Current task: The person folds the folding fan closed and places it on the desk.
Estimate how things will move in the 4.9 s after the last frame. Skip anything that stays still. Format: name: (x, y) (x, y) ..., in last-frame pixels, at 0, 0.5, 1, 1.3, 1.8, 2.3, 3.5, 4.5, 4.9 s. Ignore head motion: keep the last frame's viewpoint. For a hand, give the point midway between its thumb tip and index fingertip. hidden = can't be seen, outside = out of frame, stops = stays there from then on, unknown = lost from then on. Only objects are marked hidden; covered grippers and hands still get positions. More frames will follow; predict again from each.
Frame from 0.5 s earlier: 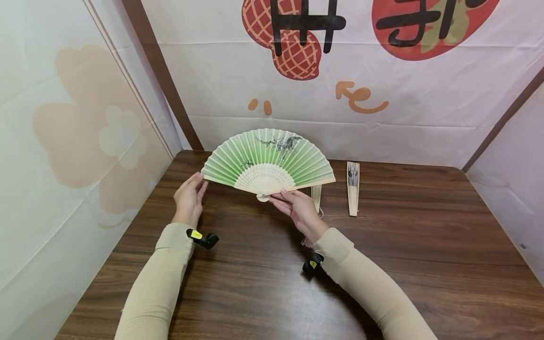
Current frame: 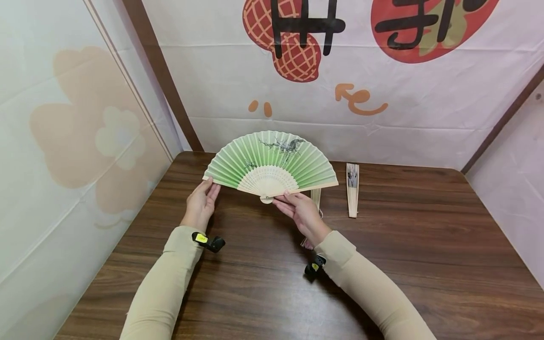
green folding fan: (269, 165) (269, 163) (269, 165) (270, 168) (270, 172) (271, 174) (269, 179) stops
left hand: (201, 175) (202, 175) (202, 174) (205, 174) (208, 174) (210, 173) (212, 173) stops

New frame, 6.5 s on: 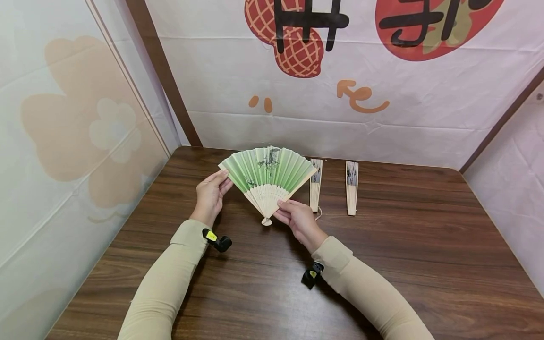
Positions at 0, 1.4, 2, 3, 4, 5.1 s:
green folding fan: (268, 183) (266, 186) (266, 189) (265, 192) stops
left hand: (216, 170) (219, 171) (220, 172) (225, 172) (229, 172) (230, 173)

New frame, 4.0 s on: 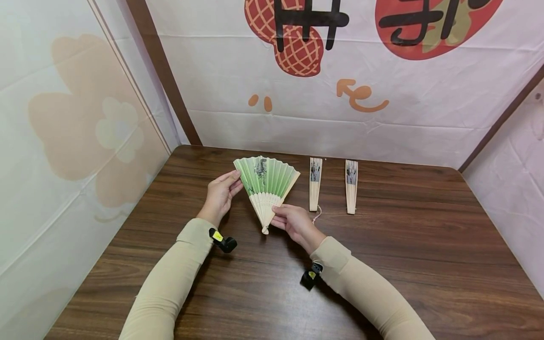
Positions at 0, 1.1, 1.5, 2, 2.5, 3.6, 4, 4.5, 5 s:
left hand: (228, 171) (230, 172) (230, 173) (231, 173) (233, 173) (234, 174) (236, 175) (239, 176) (241, 177)

